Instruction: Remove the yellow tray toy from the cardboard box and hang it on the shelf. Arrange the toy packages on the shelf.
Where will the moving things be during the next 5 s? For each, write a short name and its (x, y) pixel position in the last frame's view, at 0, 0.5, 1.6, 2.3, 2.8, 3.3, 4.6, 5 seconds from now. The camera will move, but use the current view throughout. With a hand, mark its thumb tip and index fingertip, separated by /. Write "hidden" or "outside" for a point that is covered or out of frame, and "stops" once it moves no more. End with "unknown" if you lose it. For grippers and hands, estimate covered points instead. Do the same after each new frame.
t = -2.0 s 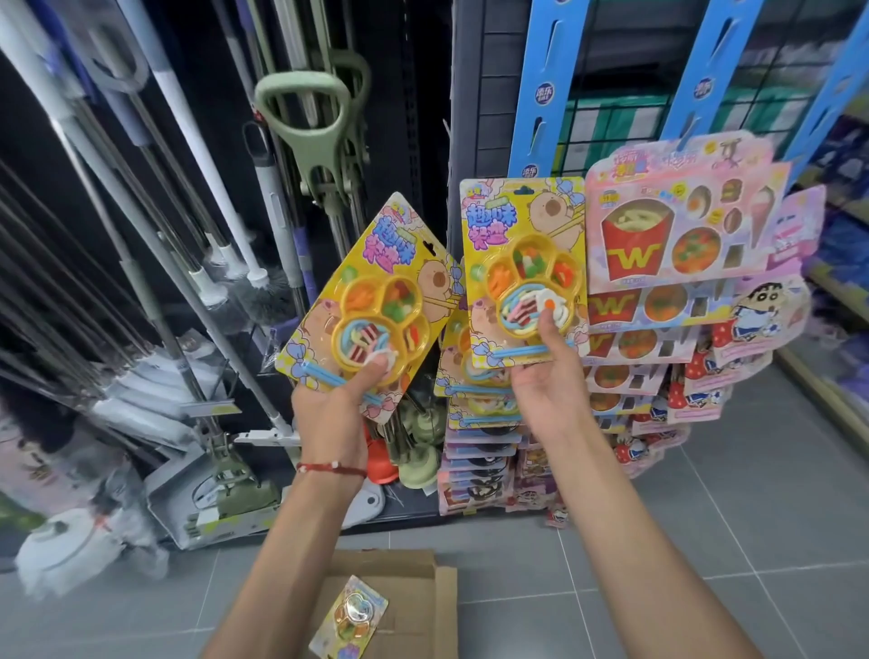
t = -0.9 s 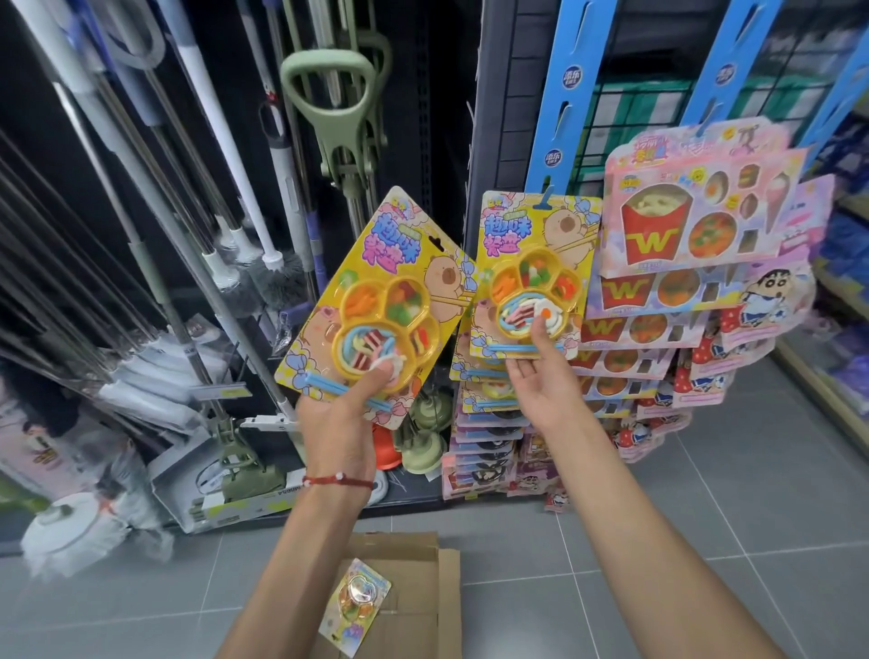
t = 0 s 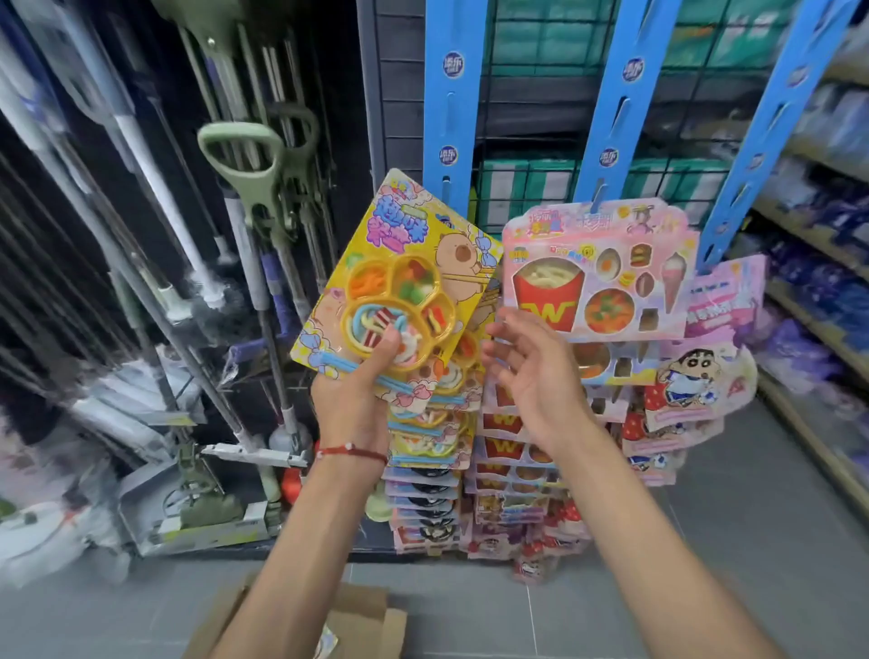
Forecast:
yellow paw-shaped tray toy pack: (399, 288) (431, 255) (455, 271) (414, 320) stops
yellow paw-shaped tray toy pack: (326, 641) (326, 641) (326, 641) (326, 641) (326, 641) (326, 641) (294, 633) (287, 590)
left hand: (400, 339)/(379, 320) (425, 302)/(397, 290) (427, 370)/(407, 370) (195, 545)/(210, 533) (158, 653)/(165, 641) outside outside (255, 617)/(252, 615)
right hand: (505, 317)/(498, 316) (539, 281)/(518, 280) (476, 341)/(465, 334) (267, 527)/(255, 524) (264, 637)/(259, 637) outside (286, 642)/(306, 630) (288, 610)/(293, 599)

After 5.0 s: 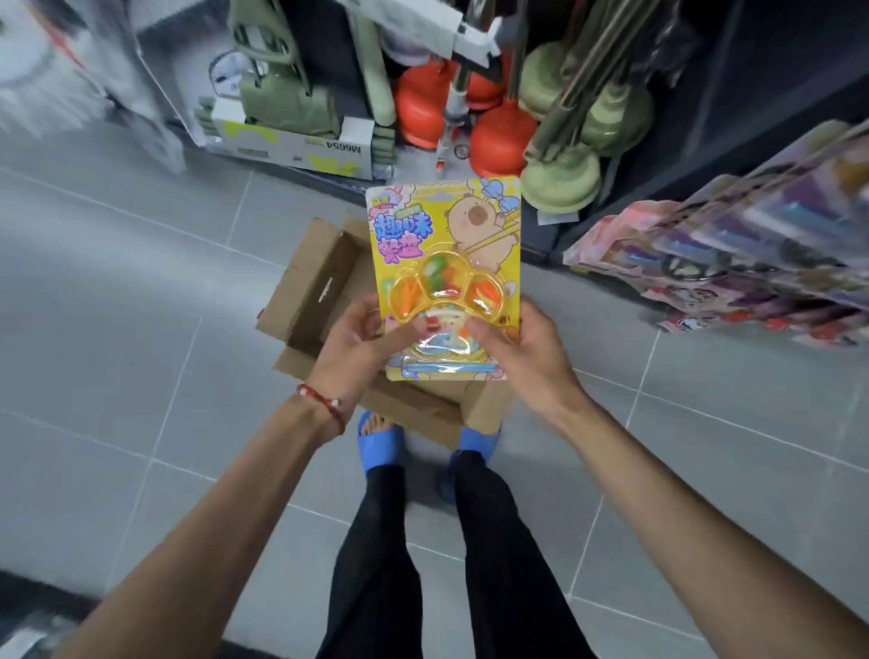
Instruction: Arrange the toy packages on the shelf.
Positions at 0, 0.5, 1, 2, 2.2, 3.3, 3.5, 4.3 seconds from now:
yellow paw-shaped tray toy pack: (445, 279) (771, 277) hidden hidden hidden hidden hidden hidden
left hand: (428, 326)/(404, 306) (606, 413)/(577, 309) unknown
right hand: (469, 323)/(476, 307) (777, 440)/(800, 361) unknown

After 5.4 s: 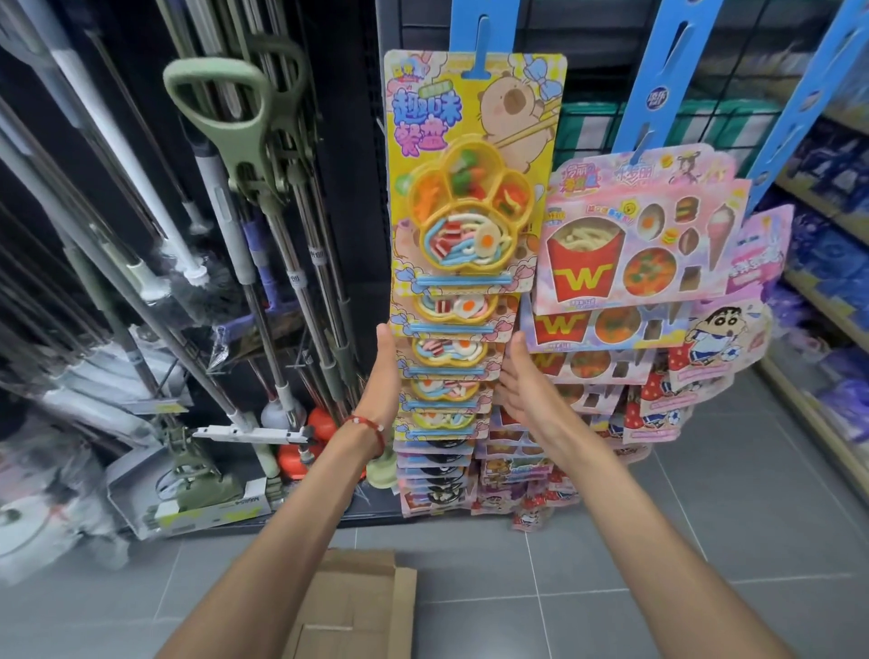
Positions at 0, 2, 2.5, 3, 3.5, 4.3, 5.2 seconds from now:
left hand: (384, 322)/(433, 330) (390, 435)/(394, 436) (392, 447)/(395, 439) (399, 442)/(411, 439) (399, 443)/(419, 440) (518, 479)/(505, 449) (520, 462)/(500, 435)
right hand: (514, 332)/(502, 348) (492, 442)/(477, 435) (497, 456)/(476, 453) (479, 445)/(459, 450) (477, 445)/(459, 451) (560, 475)/(573, 444) (564, 478)/(586, 437)

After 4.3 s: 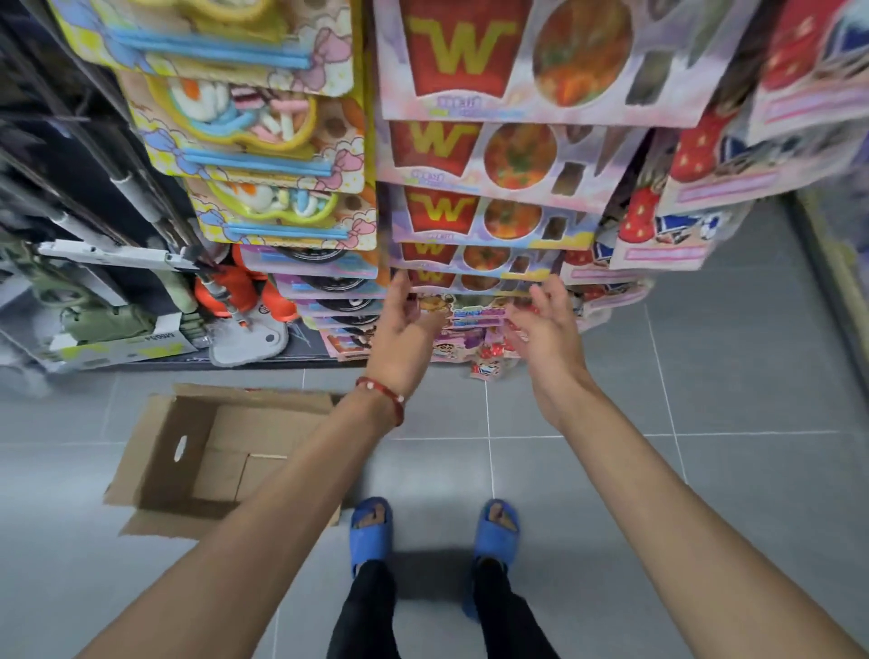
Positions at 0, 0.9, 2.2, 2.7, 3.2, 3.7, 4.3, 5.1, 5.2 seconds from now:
left hand: (437, 318)/(423, 273) (448, 295)/(424, 254) (470, 254)/(395, 203) (482, 224)/(392, 180) (461, 240)/(385, 174) (478, 238)/(387, 164) (476, 223)/(392, 177) (463, 153)/(388, 65) (458, 105)/(380, 7)
right hand: (506, 315)/(536, 273) (511, 319)/(557, 263) (550, 288)/(586, 238) (571, 262)/(621, 201) (557, 261)/(608, 189) (550, 272)/(610, 188) (553, 281)/(576, 221) (672, 173)/(744, 73) (725, 124)/(828, 13)

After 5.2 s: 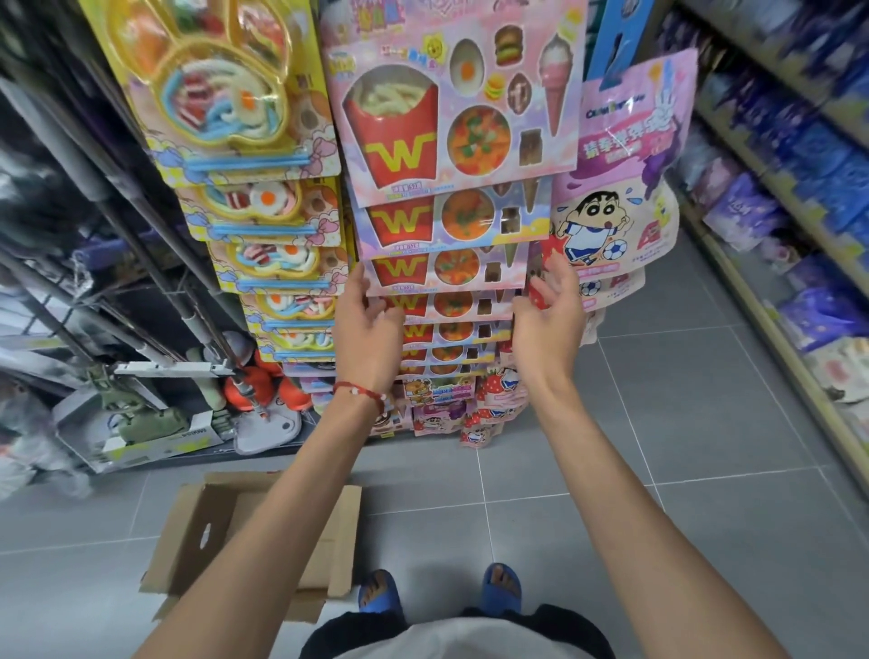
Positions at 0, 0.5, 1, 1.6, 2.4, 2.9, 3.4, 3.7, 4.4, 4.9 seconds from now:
left hand: (397, 304)/(361, 262) (416, 284)/(366, 240) (409, 298)/(363, 240) (419, 271)/(349, 222) (438, 270)/(388, 224) (554, 327)/(547, 292) (561, 342)/(551, 291) (558, 357)/(540, 316) (531, 380)/(511, 347) (531, 397)/(517, 356)
right hand: (519, 299)/(552, 252) (514, 289)/(539, 231) (512, 281)/(538, 236) (546, 240)/(579, 177) (532, 259)/(558, 190) (657, 249)/(682, 237) (661, 263)/(641, 259) (644, 281)/(615, 280) (630, 311)/(586, 316) (622, 317)/(589, 315)

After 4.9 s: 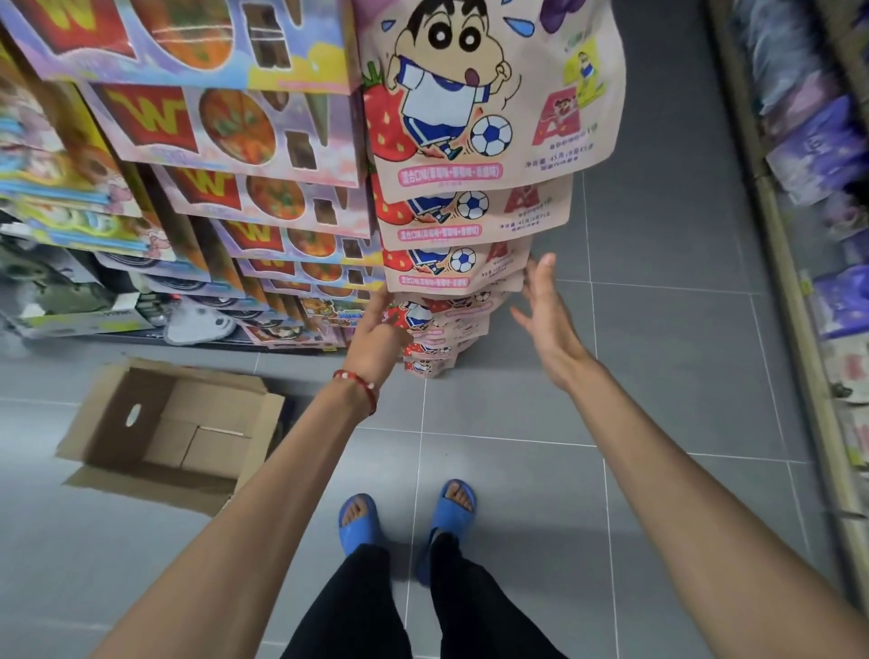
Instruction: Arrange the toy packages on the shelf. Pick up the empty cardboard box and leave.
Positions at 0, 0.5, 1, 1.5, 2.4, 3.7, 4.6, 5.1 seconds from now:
left hand: (406, 344)/(407, 288) (402, 333)/(397, 297) (408, 349)/(400, 301) (418, 358)/(420, 310) (371, 311)/(391, 311) outside outside (103, 424)/(105, 408)
right hand: (548, 258)/(516, 249) (538, 271)/(526, 262) (530, 259)/(523, 247) (527, 295)/(506, 288) (535, 297)/(520, 294) (22, 430)/(8, 430) (85, 449)/(89, 443) (209, 449)/(234, 445)

